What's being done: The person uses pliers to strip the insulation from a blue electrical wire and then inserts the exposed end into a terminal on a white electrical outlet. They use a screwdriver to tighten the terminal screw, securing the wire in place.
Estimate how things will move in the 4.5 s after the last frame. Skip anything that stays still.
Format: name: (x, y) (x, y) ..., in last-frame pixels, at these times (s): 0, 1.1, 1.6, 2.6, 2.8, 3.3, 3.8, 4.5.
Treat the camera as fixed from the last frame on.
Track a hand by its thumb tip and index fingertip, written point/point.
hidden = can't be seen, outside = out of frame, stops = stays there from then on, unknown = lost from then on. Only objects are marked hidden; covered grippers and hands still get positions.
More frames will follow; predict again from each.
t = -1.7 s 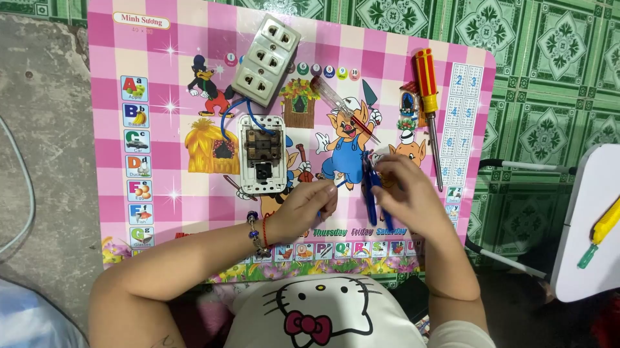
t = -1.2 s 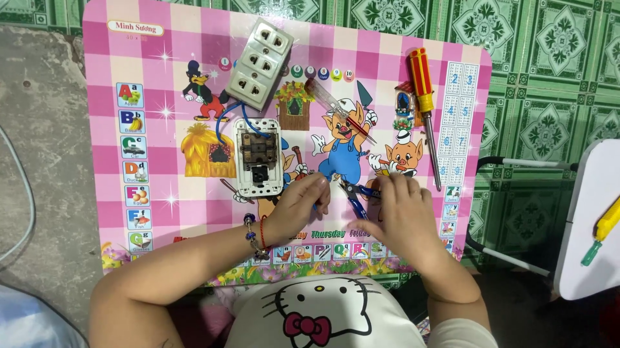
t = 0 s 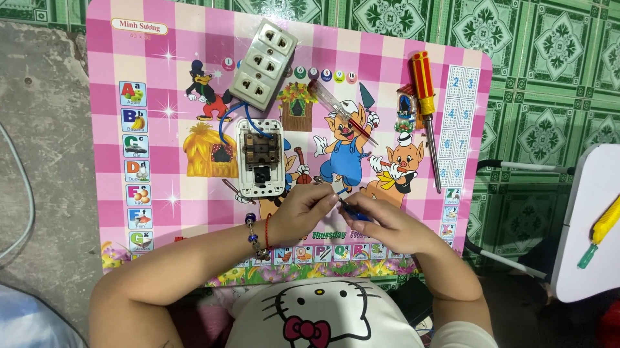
short blue wire piece: (338, 194) (336, 192) (337, 200) (338, 205) (338, 207) (339, 192) stops
right hand: (355, 219)/(340, 215) (355, 211)/(347, 201) (350, 213)/(350, 189) (352, 212)/(354, 183) (352, 213)/(353, 188) (353, 210)/(344, 200) (353, 214)/(347, 213) (353, 213)/(348, 207)

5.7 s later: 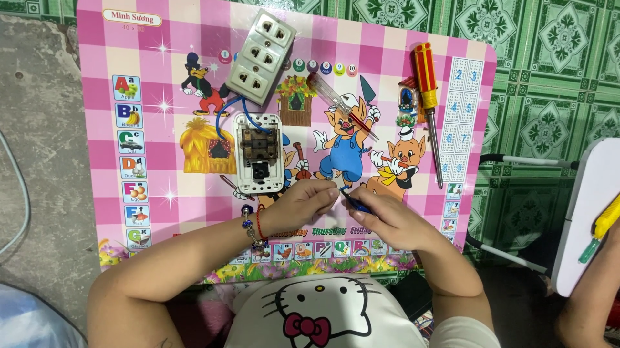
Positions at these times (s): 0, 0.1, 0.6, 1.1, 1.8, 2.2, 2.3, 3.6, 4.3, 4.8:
blue-handled cutting pliers: (358, 204) (359, 204) (363, 202) (369, 201) (375, 199) (372, 199) (372, 199) (362, 208) (361, 210) (365, 178)
short blue wire piece: (339, 190) (340, 190) (337, 190) (331, 196) (330, 205) (331, 204) (333, 204) (340, 207) (340, 209) (337, 190)
left hand: (333, 189)/(328, 212) (334, 189)/(327, 212) (333, 190)/(316, 209) (332, 192)/(308, 207) (332, 200)/(307, 213) (333, 199)/(308, 213) (334, 200)/(309, 212) (340, 206)/(310, 216) (341, 207)/(313, 219) (333, 190)/(315, 207)
right hand: (357, 211)/(348, 213) (358, 210)/(351, 213) (354, 209)/(345, 200) (354, 211)/(352, 190) (361, 212)/(352, 183) (355, 210)/(351, 183) (353, 209)/(350, 181) (349, 214)/(349, 193) (351, 218)/(348, 196) (356, 185)/(363, 156)

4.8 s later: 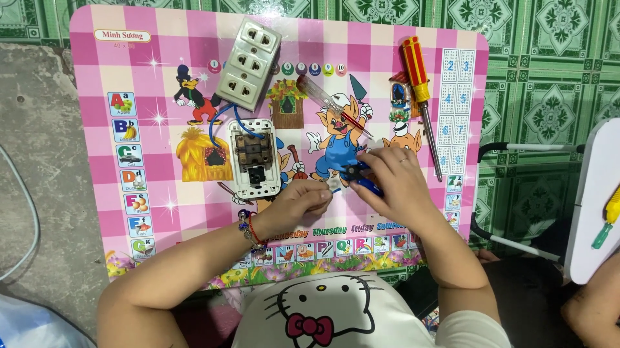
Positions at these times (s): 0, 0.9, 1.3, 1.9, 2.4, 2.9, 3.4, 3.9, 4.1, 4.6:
short blue wire piece: (333, 191) (347, 211) (348, 211) (341, 206) (342, 208) (333, 215) (325, 223) (346, 209) (345, 209) (340, 229)
left hand: (329, 192)/(313, 210) (344, 212)/(341, 237) (345, 211)/(347, 240) (344, 213)/(335, 225) (344, 214)/(336, 223) (349, 221)/(343, 235) (344, 217)/(333, 228) (343, 209)/(337, 225) (342, 211)/(340, 229) (342, 234)/(330, 236)
right hand: (353, 185)/(357, 156) (350, 202)/(355, 223) (351, 202)/(353, 221) (346, 203)/(353, 226) (345, 201)/(351, 225) (357, 187)/(360, 211) (348, 208)/(352, 224) (350, 201)/(348, 217) (349, 202)/(350, 218) (359, 221)/(350, 189)

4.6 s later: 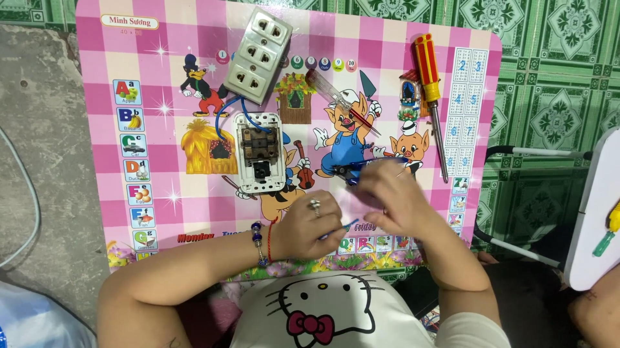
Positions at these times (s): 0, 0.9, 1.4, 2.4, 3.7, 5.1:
blue-handled cutting pliers: (355, 171) (442, 150) (418, 155) (388, 173) (359, 198) (361, 195)
short blue wire piece: (344, 227) (335, 201) (335, 195) (335, 190) (337, 190) (344, 189)
left hand: (346, 232)/(333, 234) (332, 204)/(329, 213) (330, 196)/(328, 210) (328, 191)/(326, 207) (330, 190)/(329, 208) (340, 191)/(341, 195)
right hand: (364, 219)/(355, 187) (473, 150)/(431, 130) (406, 155)/(403, 134) (387, 181)/(378, 157) (360, 203)/(347, 202) (362, 195)/(352, 199)

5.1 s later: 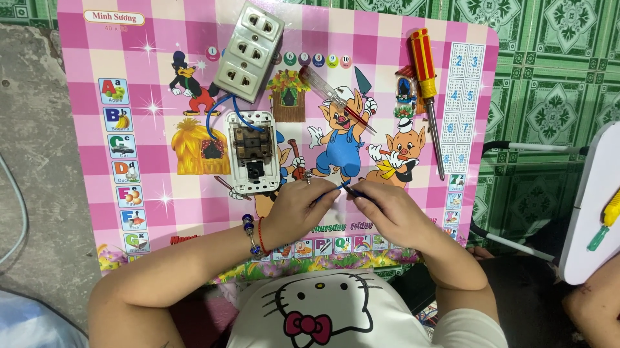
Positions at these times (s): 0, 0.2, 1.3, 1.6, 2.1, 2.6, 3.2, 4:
blue-handled cutting pliers: (356, 194) (356, 195) (361, 198) (360, 199) (362, 200) (379, 199) (378, 201) (370, 203)
short blue wire piece: (339, 188) (340, 188) (339, 191) (341, 196) (341, 197) (342, 198) (347, 208) (334, 212)
left hand: (336, 190)/(337, 194) (336, 195)/(339, 194) (334, 190)/(342, 192) (336, 195)/(344, 205) (335, 196)/(341, 211) (332, 196)/(333, 217) (342, 204)/(337, 226) (347, 214)/(333, 224)
right hand: (358, 194)/(348, 198) (360, 196)/(350, 203) (358, 205)/(348, 189) (356, 207)/(346, 187) (357, 206)/(351, 194) (357, 212)/(360, 194) (354, 203)/(353, 210) (349, 205)/(346, 209)

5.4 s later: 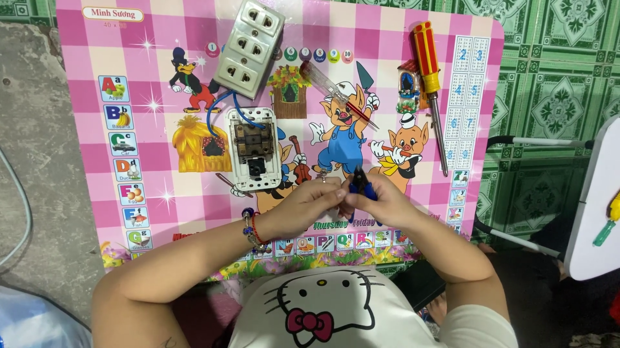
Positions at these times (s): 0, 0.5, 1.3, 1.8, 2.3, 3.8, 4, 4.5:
blue-handled cutting pliers: (363, 188) (366, 186) (371, 181) (361, 196) (366, 198) (359, 173) (359, 173) (354, 179)
short blue wire piece: (346, 193) (344, 190) (336, 181) (340, 188) (344, 191) (345, 225) (344, 211) (339, 207)
left hand: (348, 195)/(336, 225) (345, 187)/(335, 213) (332, 170)/(323, 200) (335, 178)/(325, 214) (339, 189)/(328, 214) (347, 226)/(328, 234) (346, 216)/(329, 222) (345, 212)/(330, 216)
right hand: (341, 197)/(341, 203) (341, 193)/(338, 201) (381, 186)/(355, 187) (358, 202)/(351, 199) (359, 201)/(351, 193) (475, 129)/(460, 155) (420, 131)/(412, 146) (360, 201)/(352, 179)

